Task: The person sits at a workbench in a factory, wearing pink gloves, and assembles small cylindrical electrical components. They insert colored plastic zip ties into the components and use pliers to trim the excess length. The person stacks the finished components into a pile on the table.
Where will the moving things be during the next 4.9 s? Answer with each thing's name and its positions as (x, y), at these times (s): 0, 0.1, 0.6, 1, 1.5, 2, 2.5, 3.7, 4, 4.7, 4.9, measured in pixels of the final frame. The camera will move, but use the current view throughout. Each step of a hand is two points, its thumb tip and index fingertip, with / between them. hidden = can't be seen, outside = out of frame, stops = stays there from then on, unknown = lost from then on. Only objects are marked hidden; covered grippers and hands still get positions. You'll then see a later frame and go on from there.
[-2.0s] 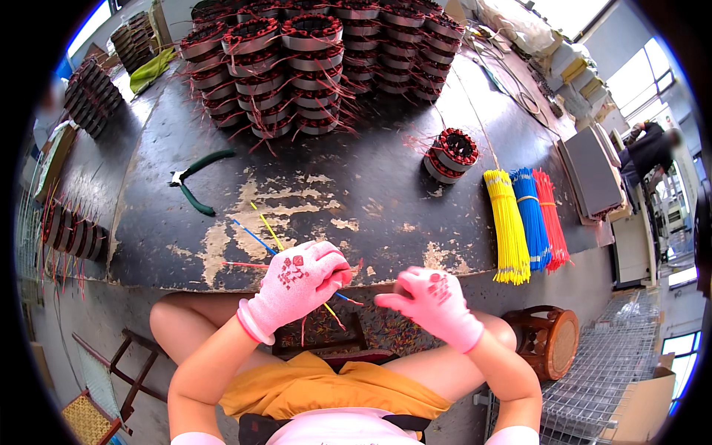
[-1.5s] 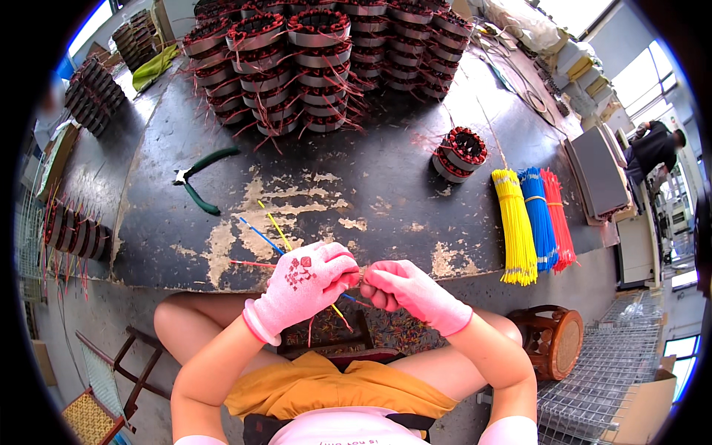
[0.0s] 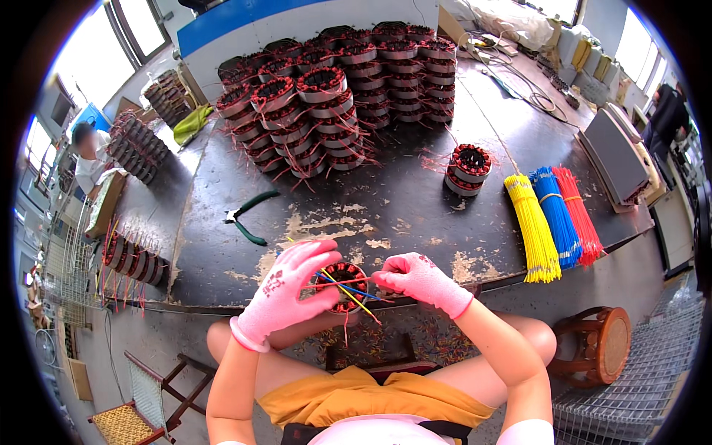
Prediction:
motor stator with colored lead wires: (342, 287) (339, 289) (358, 292) hidden hidden hidden (344, 280) (344, 277) (343, 277) (342, 274) (347, 268)
green-handled cutting pliers: (244, 217) (244, 217) (244, 217) (244, 217) (250, 212) (258, 208) (399, 288) (402, 290) (402, 286) (402, 286) (409, 280)
left hand: (335, 297)/(340, 256) (338, 315)/(344, 262) (358, 319)/(374, 263) (375, 290)/(375, 246) (376, 282)/(371, 235) (373, 294)/(374, 247) (358, 303)/(353, 251) (348, 306)/(357, 253) (349, 305)/(357, 253) (351, 304)/(356, 250) (359, 297)/(354, 242)
right hand: (374, 277)/(387, 284) (374, 277)/(389, 285) (381, 225)/(382, 228) (282, 239)/(286, 184) (288, 226)/(281, 176) (300, 189)/(299, 204) (423, 285)/(397, 284) (406, 307)/(400, 312) (407, 301)/(401, 304) (406, 290)/(405, 301) (411, 279)/(402, 290)

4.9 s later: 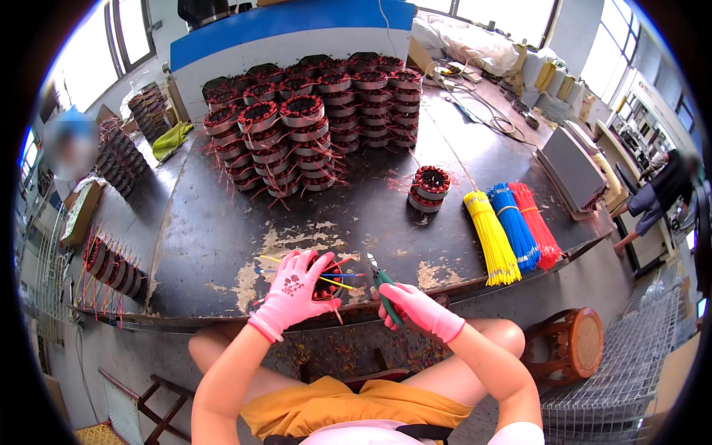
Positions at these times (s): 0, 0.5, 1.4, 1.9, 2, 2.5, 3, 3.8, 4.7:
motor stator with colored lead wires: (324, 279) (321, 281) (323, 280) (322, 281) (318, 279) (312, 275) (310, 272) (309, 269) (244, 284)
green-handled cutting pliers: (383, 285) (385, 298) (382, 293) (382, 290) (381, 289) (368, 283) (377, 283) (372, 293) (296, 248)
left hand: (336, 307)/(330, 256) (331, 306)/(325, 254) (331, 308)/(327, 253) (329, 310)/(324, 254) (327, 307)/(316, 253) (321, 305)/(304, 248) (328, 298)/(295, 252) (330, 290)/(290, 251) (252, 308)/(232, 262)
right hand: (383, 288)/(375, 299) (389, 307)/(382, 314) (384, 304)/(384, 318) (384, 298)/(381, 310) (387, 297)/(380, 310) (373, 291)/(368, 308) (381, 288)/(371, 302) (376, 299)/(367, 313) (295, 268)/(315, 235)

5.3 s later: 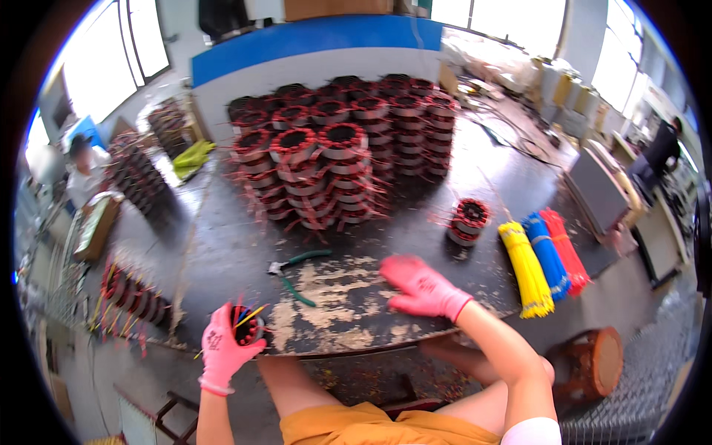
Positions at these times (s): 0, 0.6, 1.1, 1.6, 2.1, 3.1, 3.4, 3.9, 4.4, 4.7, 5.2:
motor stator with colored lead wires: (245, 326) (94, 273) (111, 269) (113, 266) (114, 269) (107, 280) stops
motor stator with red copper windings: (472, 215) (472, 215) (472, 215) (472, 215) (472, 215) (472, 215) (468, 216) (390, 302) (385, 301) (371, 304) (372, 304)
left hand: (258, 347)/(227, 305) (107, 287)/(81, 261) (110, 264)/(101, 249) (117, 264)/(99, 253) (118, 270)/(97, 256) (274, 313)/(266, 283) (351, 325)/(350, 302) (339, 317)/(338, 294) (325, 311)/(320, 293) (307, 311)/(296, 291) (305, 315)/(296, 293)
right hand: (392, 304)/(384, 273) (383, 319)/(377, 287) (386, 317)/(381, 288) (387, 310)/(381, 283) (383, 312)/(379, 286) (470, 238)/(478, 210) (474, 238)/(473, 220) (389, 329)/(393, 311) (371, 326)/(382, 284) (362, 326)/(371, 286) (365, 331)/(371, 293)

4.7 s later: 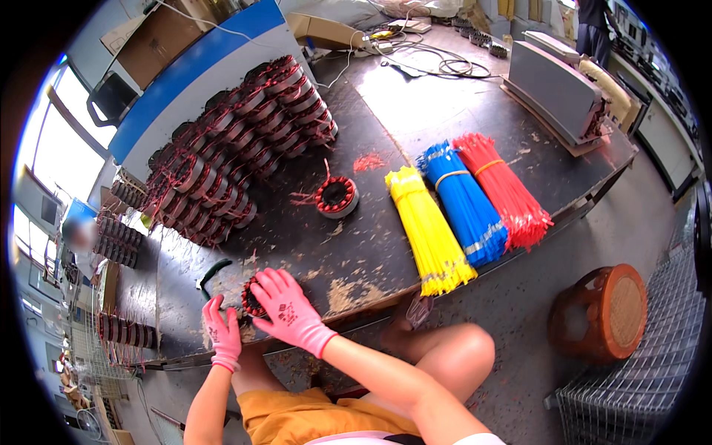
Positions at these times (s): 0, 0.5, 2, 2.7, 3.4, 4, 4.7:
motor stator with red copper windings: (259, 298) (261, 298) (276, 291) (279, 289) (281, 290) (279, 292) (246, 310)
single yellow lead wire: hidden hidden hidden hidden hidden (473, 273) (219, 336)
left hand: (230, 311)/(219, 296) (233, 314)/(221, 298) (244, 309)/(232, 292) (277, 318)/(261, 293) (290, 311)/(273, 288) (288, 312)/(275, 291) (243, 333)/(236, 321)
right hand: (257, 319)/(257, 282) (258, 323)/(257, 288) (466, 231)/(479, 229) (473, 251)/(485, 253) (484, 271)/(494, 274) (483, 290)/(492, 296) (258, 325)/(257, 319)

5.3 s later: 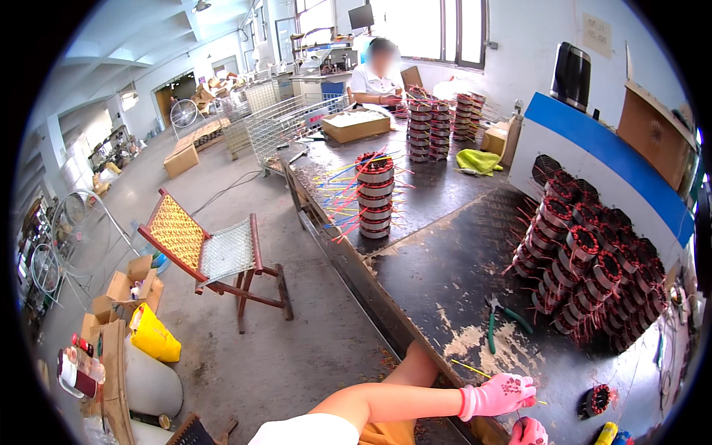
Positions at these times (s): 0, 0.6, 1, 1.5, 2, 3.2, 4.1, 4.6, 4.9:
left hand: (526, 402)/(525, 398) (518, 402)/(525, 396) (520, 389)/(528, 380) (519, 392)/(527, 385) (513, 406)/(521, 400) (510, 420)/(515, 415) stops
right hand: (520, 422)/(520, 425) (513, 431)/(517, 425) (515, 398)/(509, 398) (515, 394)/(510, 397) (515, 419)/(520, 415) (523, 419)/(520, 417) (516, 423)/(519, 421) (516, 424)/(512, 423) (518, 425)/(519, 425)

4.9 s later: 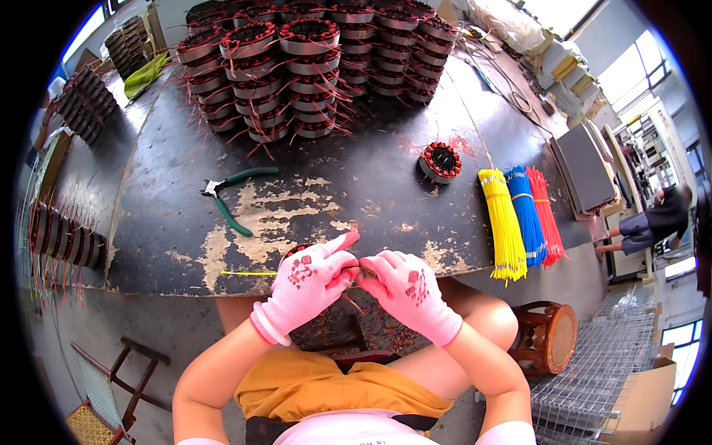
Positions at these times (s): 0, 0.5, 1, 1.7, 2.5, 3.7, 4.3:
motor stator with red copper windings: (304, 264) (304, 263) (305, 263) (303, 264) hidden (315, 283) (308, 276)
left hand: (345, 277)/(350, 265) (344, 278)/(349, 268) (345, 278)/(349, 270) (344, 279)/(349, 269) (341, 279)/(347, 271) (326, 262)/(329, 246) (314, 257)/(318, 237)
right hand: (365, 270)/(369, 265) (364, 272)/(362, 272) (364, 275)/(365, 275) (363, 276)/(366, 260) (367, 267)/(355, 283) (355, 266)/(365, 267) (524, 251)/(529, 259)

